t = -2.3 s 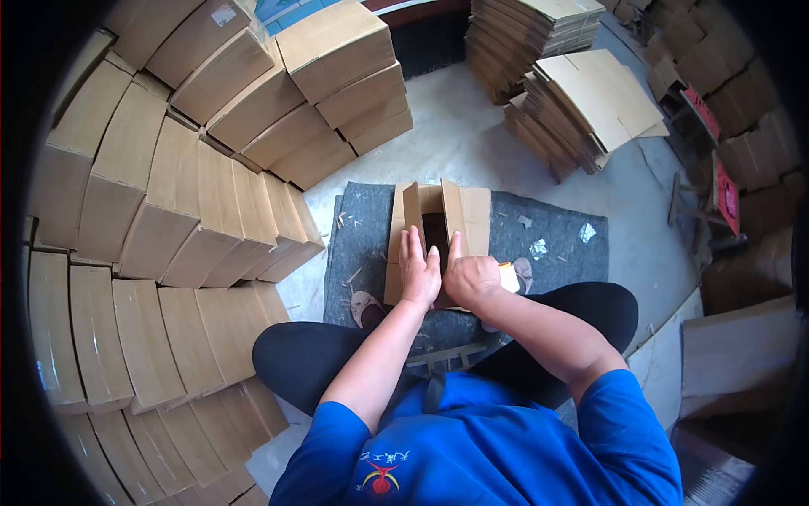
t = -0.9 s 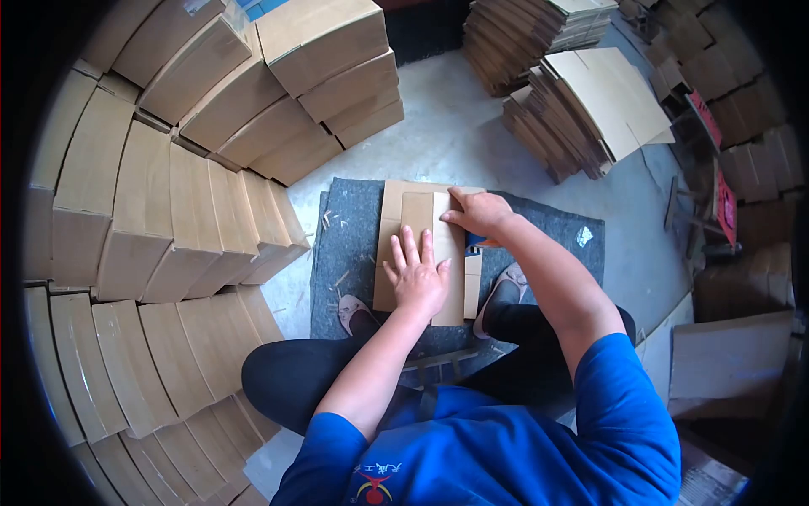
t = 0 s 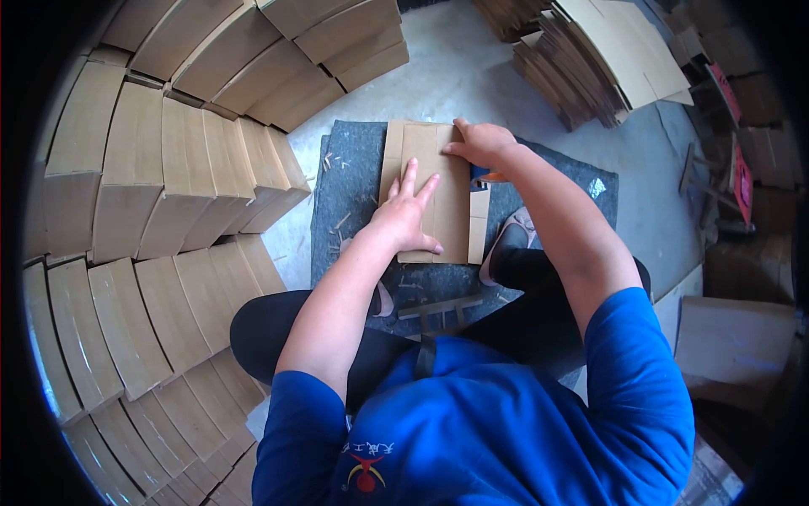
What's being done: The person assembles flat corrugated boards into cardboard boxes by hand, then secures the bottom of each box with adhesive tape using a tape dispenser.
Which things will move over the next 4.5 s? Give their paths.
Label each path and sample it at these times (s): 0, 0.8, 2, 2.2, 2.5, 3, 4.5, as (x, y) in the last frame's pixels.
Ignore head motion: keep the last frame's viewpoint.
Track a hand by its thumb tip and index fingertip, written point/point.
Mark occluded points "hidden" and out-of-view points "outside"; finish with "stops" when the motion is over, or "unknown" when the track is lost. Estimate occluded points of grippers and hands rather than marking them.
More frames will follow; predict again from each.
blue and orange tape dispenser: (479, 176) (480, 162) (486, 160) (485, 162) stops
left hand: (434, 251)/(435, 173) (442, 242)/(435, 170) (432, 221)/(438, 170) (435, 223)/(437, 171) (428, 206)/(431, 163) (424, 206)/(427, 161) (448, 265)/(439, 210)

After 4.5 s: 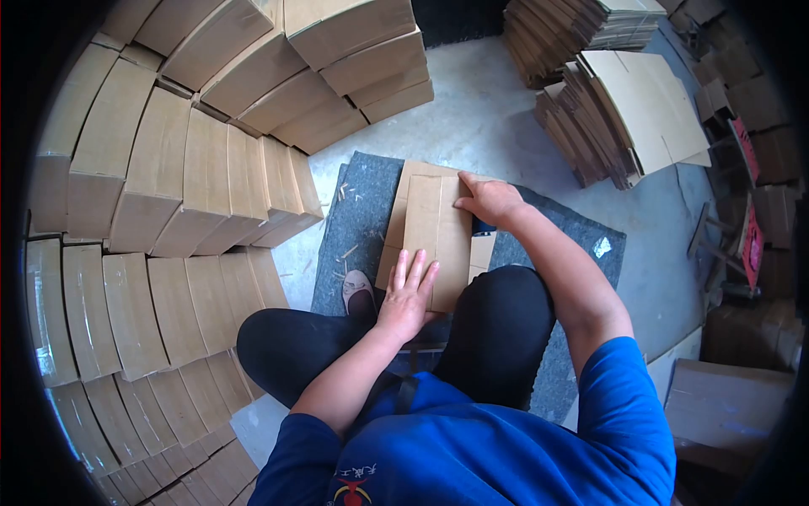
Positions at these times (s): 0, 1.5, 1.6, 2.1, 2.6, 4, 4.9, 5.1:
blue and orange tape dispenser: (482, 225) (498, 189) (495, 197) (455, 196) (503, 194) (543, 205) (522, 237) (522, 205)
left hand: (437, 315)/(435, 264) (424, 152)/(458, 177) (412, 144)/(456, 171) (421, 174)/(429, 177) (386, 179)/(386, 185) (453, 179)/(436, 182) (401, 223)/(397, 216) (390, 195)/(388, 185)
right hand: (458, 202)/(464, 177) (524, 182)/(526, 170) (525, 189)/(525, 179) (473, 179)/(482, 181) (510, 178)/(526, 183) (539, 199)/(563, 202) (493, 224)/(494, 219) (536, 196)/(541, 202)

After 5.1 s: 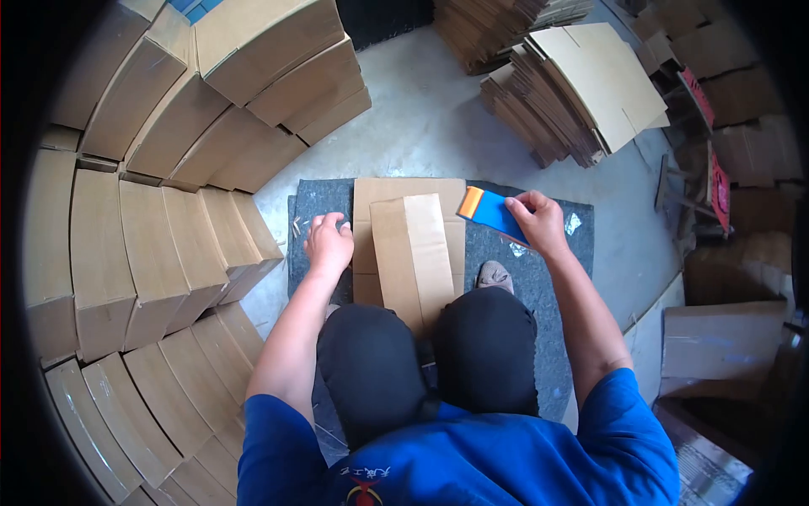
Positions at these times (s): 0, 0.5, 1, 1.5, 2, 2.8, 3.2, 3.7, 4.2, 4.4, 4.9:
blue and orange tape dispenser: (494, 214) (519, 280) (468, 335) (478, 302) (477, 299) (525, 296) (481, 303) (488, 324) (462, 344) (494, 301) (521, 249)
left hand: (350, 227)/(345, 217) (416, 301)/(475, 294) (412, 342)/(425, 338) (369, 309)/(370, 320) (384, 304)/(378, 312) unknown
right hand: (508, 202)/(513, 206) (565, 311)/(566, 296) (468, 357)/(483, 340) (474, 317)/(495, 306) (475, 314)/(492, 301) (524, 309)/(542, 297) (480, 312)/(500, 303) (457, 344)/(457, 339) (458, 338)/(468, 328) (495, 291)/(495, 283) (513, 262)/(527, 248)

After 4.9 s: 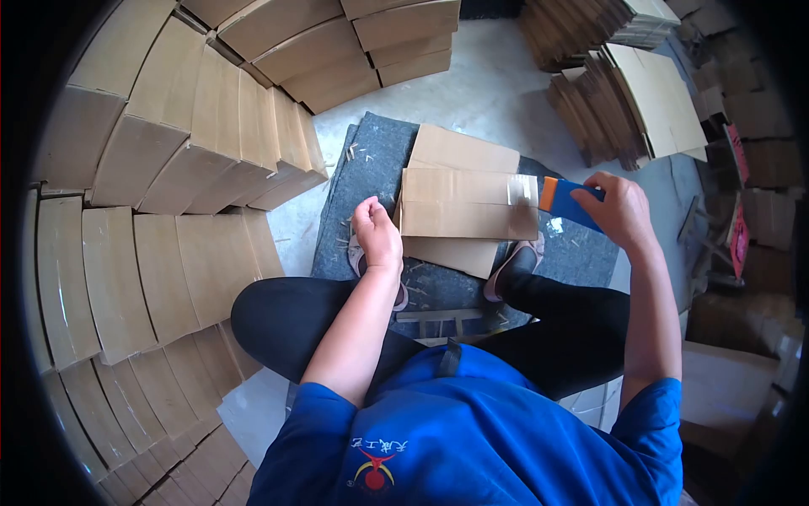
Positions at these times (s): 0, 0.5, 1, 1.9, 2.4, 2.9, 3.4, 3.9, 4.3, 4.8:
blue and orange tape dispenser: (573, 202) (504, 246) (516, 230) (483, 199) (496, 198) (496, 198) (496, 198) (496, 198) (483, 198) (569, 210)
left hand: (379, 201)/(379, 199) (420, 209)/(456, 229) (390, 210)/(392, 211) (387, 191)/(386, 196) (384, 191)/(383, 196) (392, 193)/(393, 198) (389, 208)/(379, 213) (402, 189)/(387, 182) (439, 190)/(418, 160) (446, 193)/(419, 160)
right hand: (574, 195)/(586, 190) (516, 244)/(517, 230) (516, 225)/(523, 217) (481, 194)/(475, 177) (417, 241)/(395, 223) (413, 237)/(410, 232) (415, 240)/(398, 226) (441, 247)/(428, 227) (486, 190)/(510, 192) (574, 202)/(589, 205)

